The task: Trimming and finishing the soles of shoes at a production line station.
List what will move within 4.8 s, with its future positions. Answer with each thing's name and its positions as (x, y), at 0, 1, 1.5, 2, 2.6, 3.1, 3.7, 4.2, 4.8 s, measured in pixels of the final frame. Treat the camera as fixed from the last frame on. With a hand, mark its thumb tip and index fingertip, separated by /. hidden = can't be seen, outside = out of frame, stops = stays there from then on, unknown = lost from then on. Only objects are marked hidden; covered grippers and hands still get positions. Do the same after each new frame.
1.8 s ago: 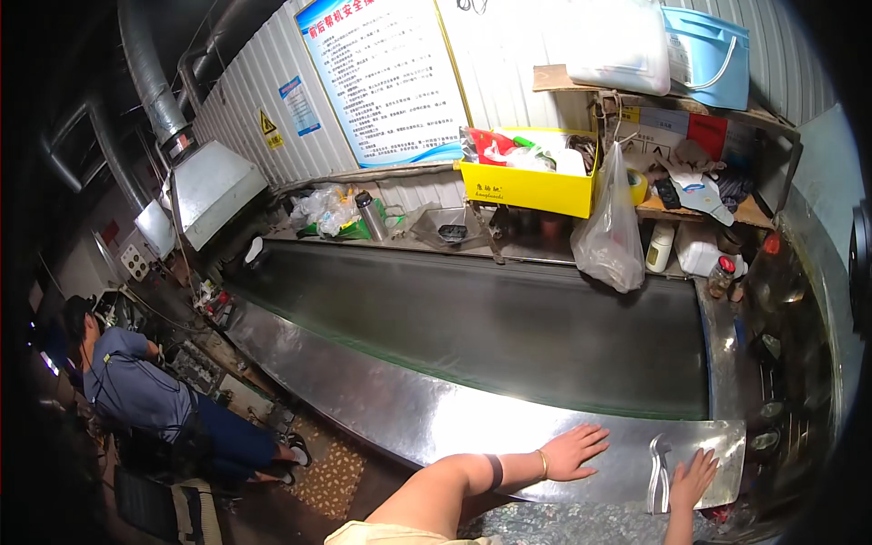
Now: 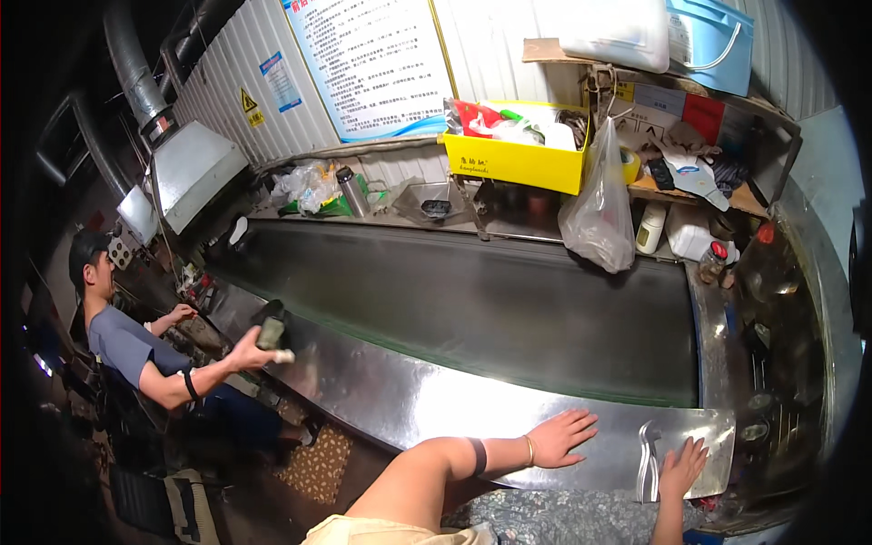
black leather shoe with white underside: (271, 330) (397, 382) (526, 427) outside outside outside outside outside outside
left hand: (581, 457)/(594, 428) (417, 375)/(408, 367) (500, 453)/(493, 417) outside/(677, 542) outside (654, 541)/(683, 524) (650, 537)/(671, 519) (649, 538)/(667, 520) (656, 488)/(648, 486)

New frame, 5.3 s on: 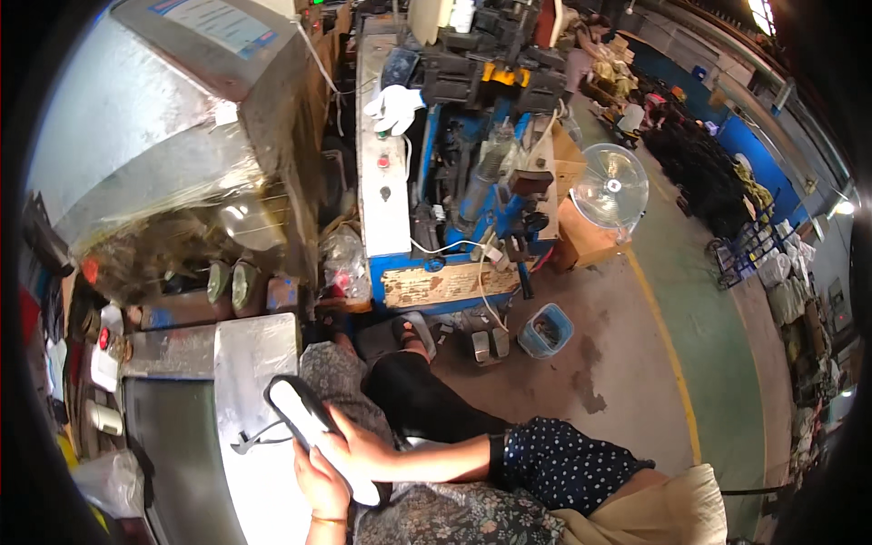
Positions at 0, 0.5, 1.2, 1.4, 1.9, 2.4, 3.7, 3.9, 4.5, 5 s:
black leather shoe with white underside: (320, 439) (290, 440) (538, 117) (534, 116) (517, 125) (505, 105) (510, 91) (506, 91) (513, 84) (513, 84)
left hand: (314, 449)/(297, 437) (245, 447)/(263, 421) (377, 458)/(372, 448) stops
right hand: (327, 436)/(332, 400) (332, 464)/(304, 408) (541, 162)/(549, 119) (536, 153)/(540, 117) (501, 173)/(510, 136) (491, 149)/(497, 116) (497, 121)/(501, 92) (494, 123)/(499, 93) (502, 99)/(513, 77) (506, 101)/(516, 79)

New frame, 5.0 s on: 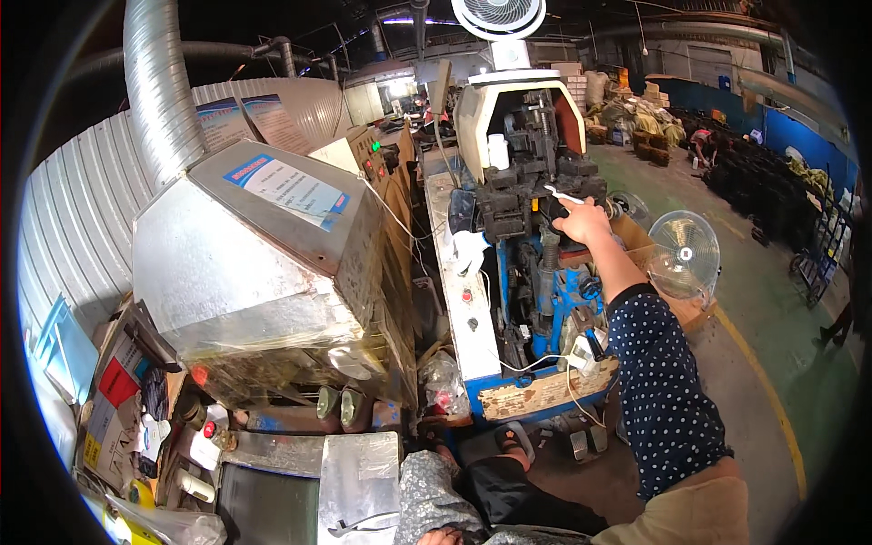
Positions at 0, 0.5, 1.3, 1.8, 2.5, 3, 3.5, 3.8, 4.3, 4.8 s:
black leather shoe with white underside: (561, 204) (582, 236) (383, 489) outside outside outside outside outside outside outside
metal lasting pliers: (361, 523) (361, 523) (361, 523) (357, 526) outside outside (379, 481) (420, 514) (402, 513) (378, 541)
left hand: (460, 541)/(458, 535) (462, 537)/(459, 531) (437, 519)/(374, 505) outside outside outside outside outside/(376, 532) outside outside
right hand: (559, 223)/(563, 198) (579, 259)/(592, 215) outside/(427, 491) (390, 522)/(381, 515) outside outside (423, 488)/(432, 503) (457, 511)/(464, 528) (437, 524)/(443, 538) (403, 533)/(421, 529)

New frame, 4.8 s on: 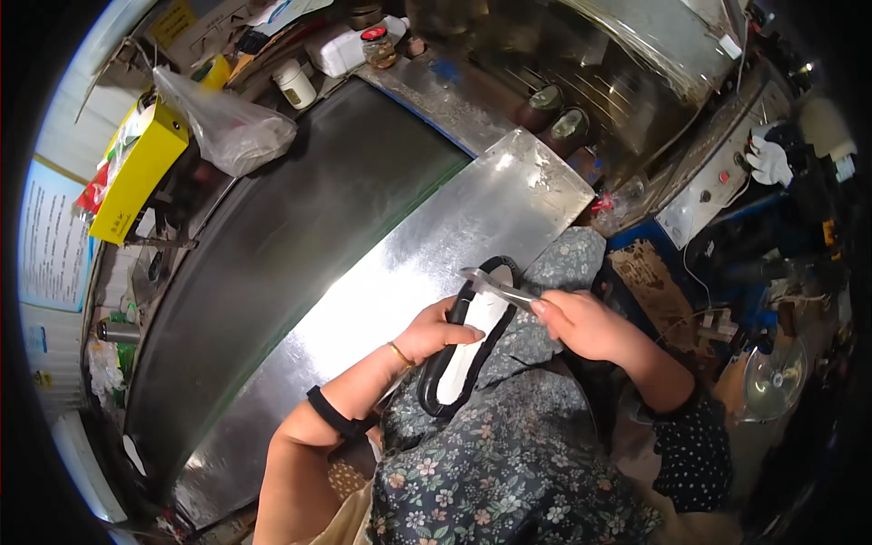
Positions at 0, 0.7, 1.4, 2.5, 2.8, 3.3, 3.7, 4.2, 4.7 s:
black leather shoe with white underside: (470, 335) (474, 334) (412, 295) (457, 299) (458, 296) (427, 276) (474, 296) (471, 301) (470, 303)
metal lasting pliers: (504, 290) (497, 311) (569, 254) (453, 352) (445, 355) (514, 229) (507, 227) stops
left hand: (482, 335)/(484, 310) (486, 336)/(487, 315) (333, 340)/(358, 285) (447, 366)/(424, 310) (446, 366)/(427, 308) (412, 373)/(396, 303) (400, 245)/(403, 204) (412, 236)/(450, 245) (459, 273)/(456, 247)
right hand: (539, 305)/(549, 315) (524, 323)/(536, 323) (584, 290)/(567, 305) (486, 379)/(498, 373) (477, 379)/(487, 371) (534, 237)/(537, 225) (565, 387)/(542, 287) (482, 389)/(516, 325) (481, 394)/(514, 320)

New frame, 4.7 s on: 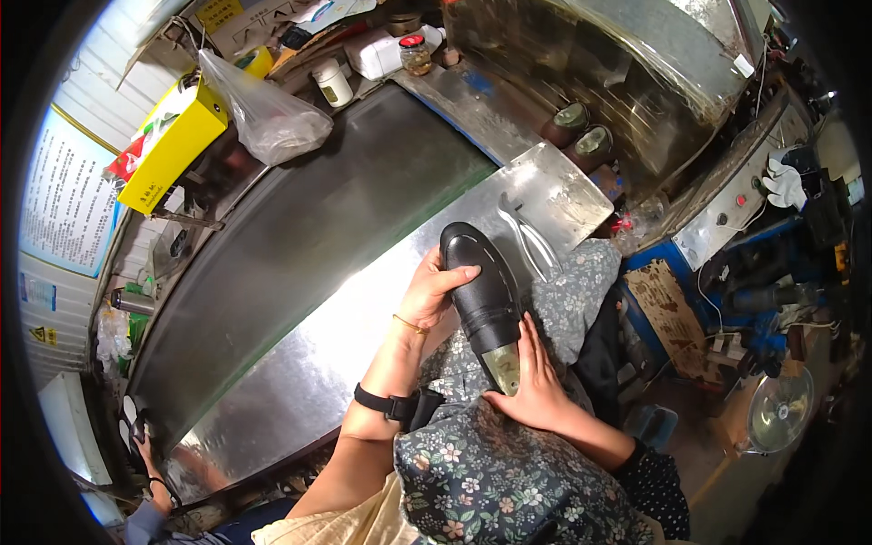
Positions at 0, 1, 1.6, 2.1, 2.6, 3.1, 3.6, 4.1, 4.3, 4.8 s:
black leather shoe with white underside: (485, 302) (535, 107) (516, 85) (516, 85) (516, 85) (538, 92) stops
left hand: (477, 270)/(476, 246) (429, 297)/(432, 277) (456, 232)/(465, 212) (479, 223)/(483, 209) (496, 122)/(472, 102) (520, 119)/(522, 92) (495, 277)/(506, 256) (477, 325)/(491, 300) stops
right hand: (488, 392)/(526, 320) (518, 123)/(523, 111) (432, 346)/(421, 318) (494, 325)/(496, 289) (552, 297)/(554, 293) (561, 293)/(561, 282) (561, 289)/(561, 283) (555, 288)/(555, 281) (565, 301)/(566, 289) (735, 363)/(763, 346)

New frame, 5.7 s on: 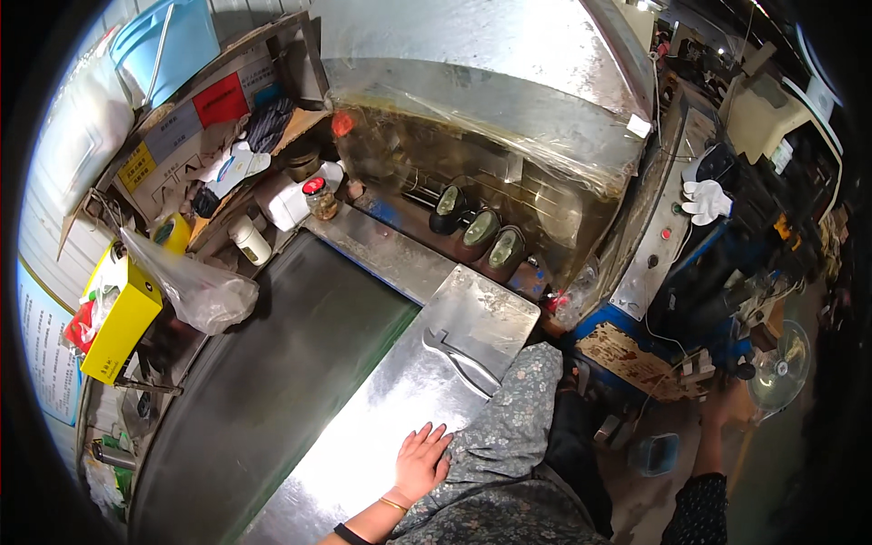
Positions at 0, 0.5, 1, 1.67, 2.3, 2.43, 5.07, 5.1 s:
left hand: (447, 459)/(450, 438) (458, 395)/(456, 366) (509, 276)/(481, 249) (512, 279)/(494, 249) (508, 269)/(490, 250) (505, 288)/(490, 260) (363, 510)/(341, 494) (363, 509)/(341, 494)
right hand: (720, 376)/(728, 374) (708, 383)/(724, 374) (705, 391)/(727, 384) stops

